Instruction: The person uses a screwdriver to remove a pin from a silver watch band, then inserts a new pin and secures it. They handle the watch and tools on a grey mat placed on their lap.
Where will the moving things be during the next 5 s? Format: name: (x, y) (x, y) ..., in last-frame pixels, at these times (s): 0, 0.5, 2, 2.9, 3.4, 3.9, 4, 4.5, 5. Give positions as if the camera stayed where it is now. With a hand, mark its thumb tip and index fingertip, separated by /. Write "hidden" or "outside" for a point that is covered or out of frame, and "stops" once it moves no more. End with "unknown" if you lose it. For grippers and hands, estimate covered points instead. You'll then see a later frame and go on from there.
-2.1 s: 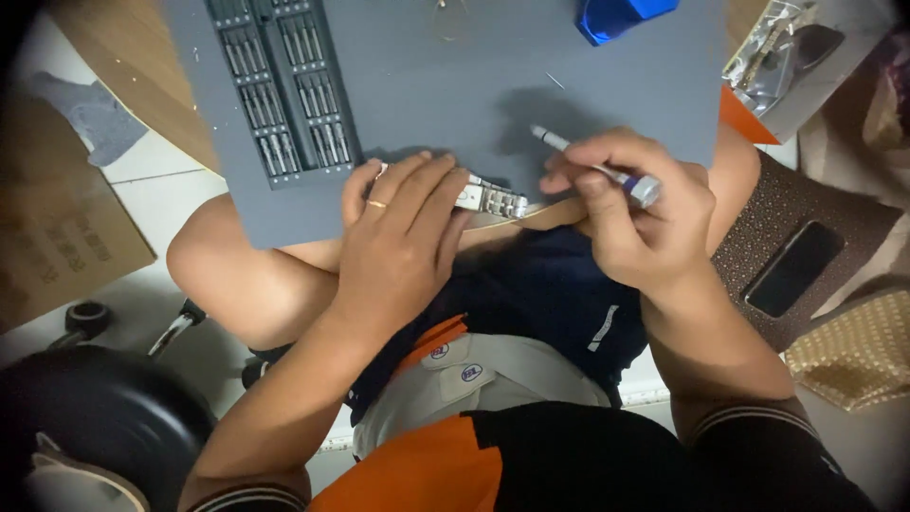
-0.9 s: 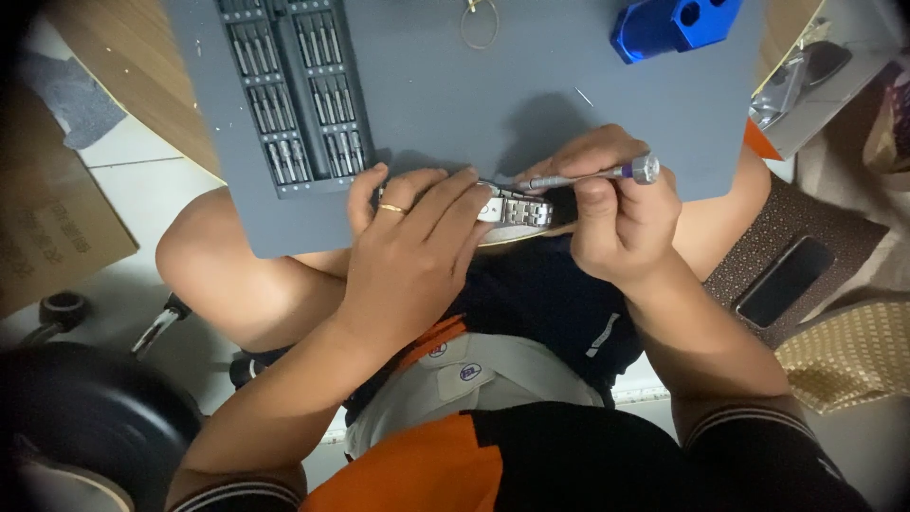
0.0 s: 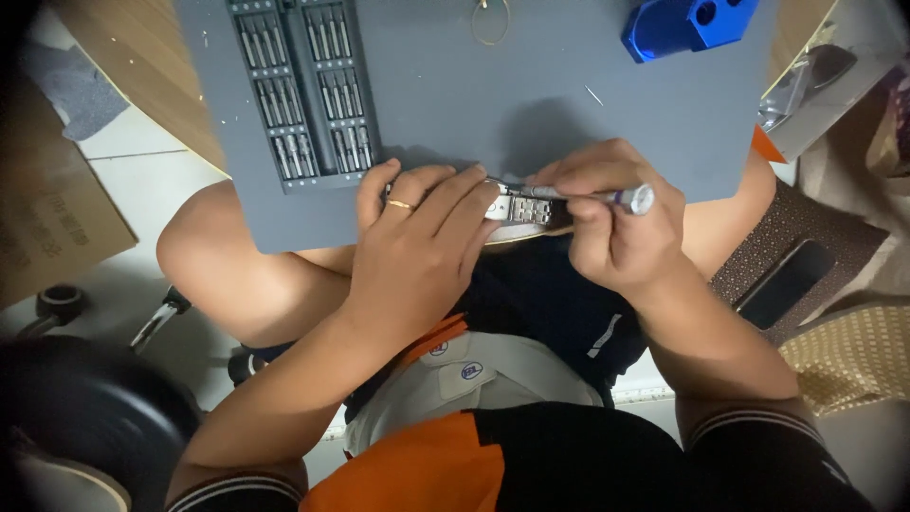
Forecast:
silver precision screwdriver with purple collar: (580, 195) (560, 203) (580, 192) (570, 211) (576, 199) (593, 204) (594, 211) (575, 208) (577, 202)
right hand: (567, 188)/(566, 181) (520, 192)/(549, 187) (566, 184)/(574, 179) (519, 189)/(548, 201) (531, 192)/(554, 190) (554, 192)/(571, 192) (549, 196)/(569, 194) (527, 188)/(556, 200) (522, 178)/(557, 204)

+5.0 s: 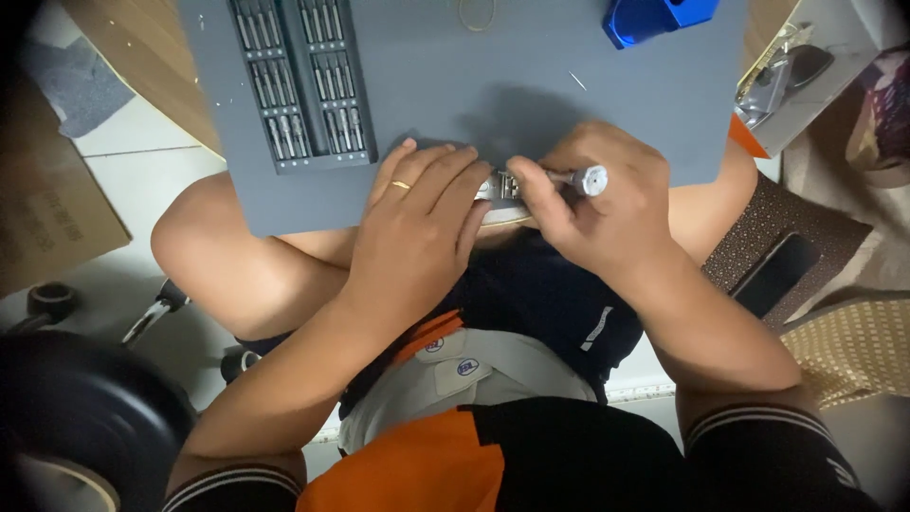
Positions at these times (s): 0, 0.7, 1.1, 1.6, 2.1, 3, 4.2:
silver metal watch band: (493, 185) (505, 190) (523, 198) (480, 188) (478, 186) stops
left hand: (483, 205)/(485, 165) (508, 191)/(507, 159) (507, 185)/(515, 160) (491, 200)/(466, 135) (491, 198)/(464, 136) (494, 193)/(468, 136) (487, 191)/(464, 137)
right hand: (515, 156)/(549, 180) (511, 147)/(552, 182) (546, 234)/(576, 131) (576, 181)/(571, 184) (512, 196)/(572, 157) (514, 190)/(562, 178) (551, 163)/(573, 178)

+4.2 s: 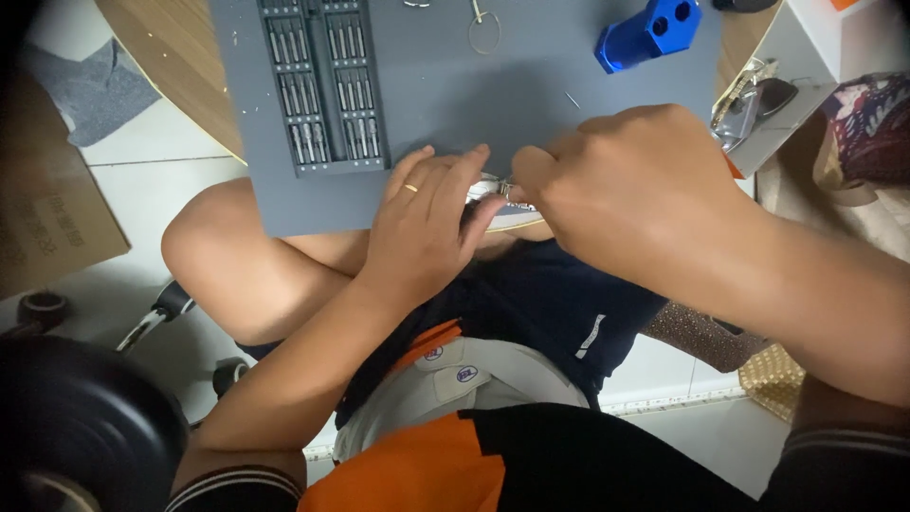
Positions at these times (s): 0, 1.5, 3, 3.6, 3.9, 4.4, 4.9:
silver precision screwdriver with purple collar: hidden outside outside outside (871, 36) (900, 88) (888, 100)
left hand: (498, 197)/(480, 147) (448, 228)/(449, 203) (453, 83)/(450, 62) (397, 84)/(394, 41) (420, 75)/(426, 48) (420, 102)/(424, 54) (424, 139)/(421, 115)
right hand: (560, 171)/(581, 185) outside outside (844, 10)/(880, 21) (796, 74)/(816, 107) (828, 84)/(846, 66) (822, 113)/(836, 100)

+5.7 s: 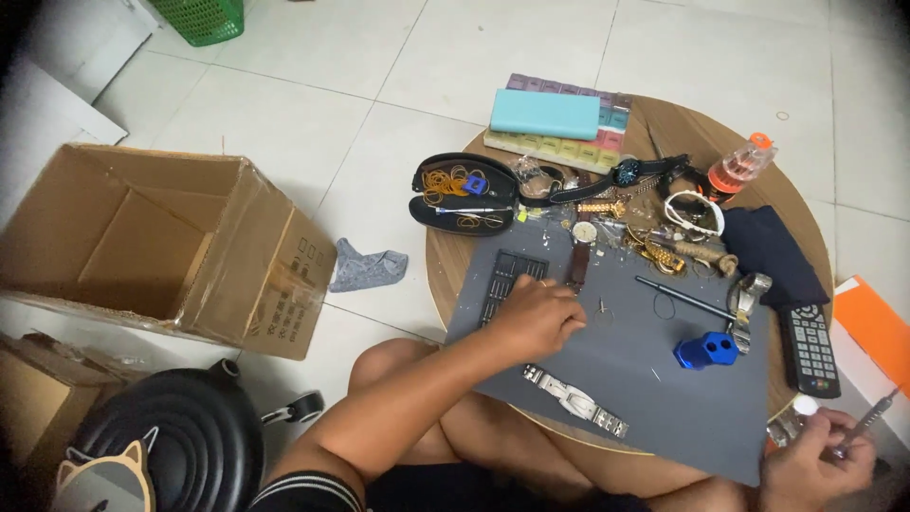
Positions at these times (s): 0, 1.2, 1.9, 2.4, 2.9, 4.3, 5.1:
silver precision screwdriver with purple collar: (869, 420) (625, 374) (621, 359) (613, 360) (614, 360) (652, 358) (629, 327)
left hand: (575, 323)/(575, 328) (531, 286)/(536, 311) (555, 305)/(572, 312) (560, 314)/(575, 318) (564, 318)/(579, 319) (554, 312)/(549, 336) (537, 350)/(547, 341)
right hand: (821, 421)/(827, 422) (638, 387)/(636, 375) (633, 371)/(640, 360) (626, 372)/(634, 362) (625, 374)/(633, 366) (671, 367)/(661, 364) (645, 335)/(643, 334)

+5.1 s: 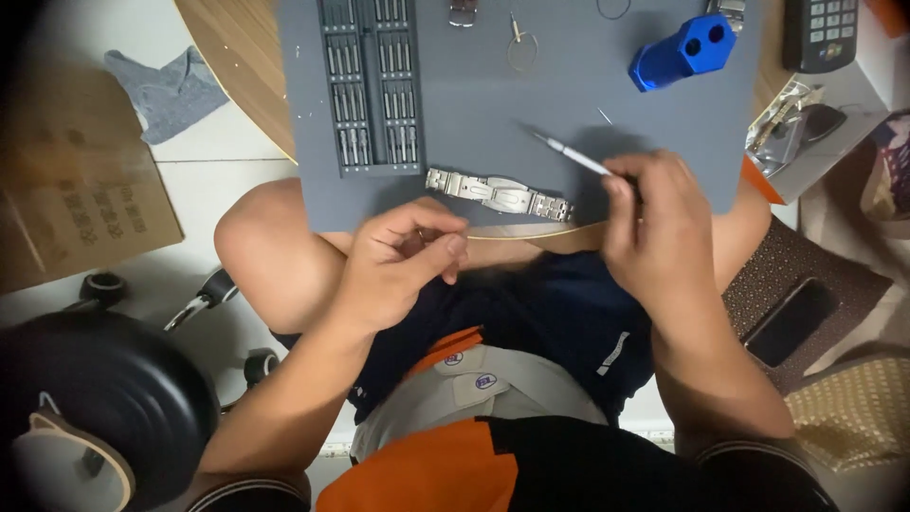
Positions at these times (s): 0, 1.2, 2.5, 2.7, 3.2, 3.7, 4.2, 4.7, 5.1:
silver precision screwdriver with purple collar: (586, 161) (573, 277) (565, 264) (563, 260) (569, 246) (581, 239) (601, 221) (572, 142) (572, 151)
left hand: (458, 239)/(467, 223) (468, 255)/(482, 241) (466, 242)/(475, 227) (467, 240)/(477, 228) (471, 229)/(484, 210) (477, 218)/(495, 195) (467, 195)/(477, 183) (442, 241)/(461, 241) (467, 256)/(479, 275)
right hand: (613, 170)/(609, 165) (614, 284)/(613, 270) (567, 280)/(586, 254) (566, 269)/(573, 250) (572, 256)/(573, 241) (579, 249)/(588, 239) (604, 231)/(613, 221) (590, 158)/(588, 136) (518, 292)/(537, 256)

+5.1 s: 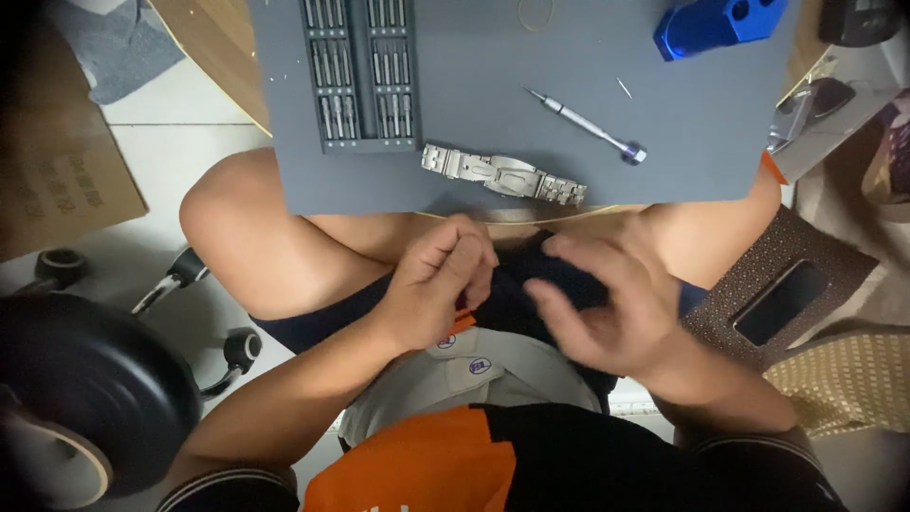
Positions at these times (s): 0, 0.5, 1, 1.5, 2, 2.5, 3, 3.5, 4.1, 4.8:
left hand: (474, 242)/(487, 262) (481, 253)/(508, 252) (489, 244)/(515, 260) (484, 260)/(521, 232) (446, 193)/(430, 159) (457, 201)/(440, 178) (461, 202)/(450, 177) (464, 203)/(448, 183) (469, 203)/(451, 186) (471, 204)/(455, 186)
right hand: (532, 282)/(556, 243) (506, 263)/(519, 240) (511, 257)/(522, 232) (525, 244)/(519, 237) (501, 203)/(498, 187) (497, 206)/(489, 197) (478, 204)/(467, 192) (495, 199)/(488, 191) (500, 200)/(504, 195) (501, 214)/(509, 219)

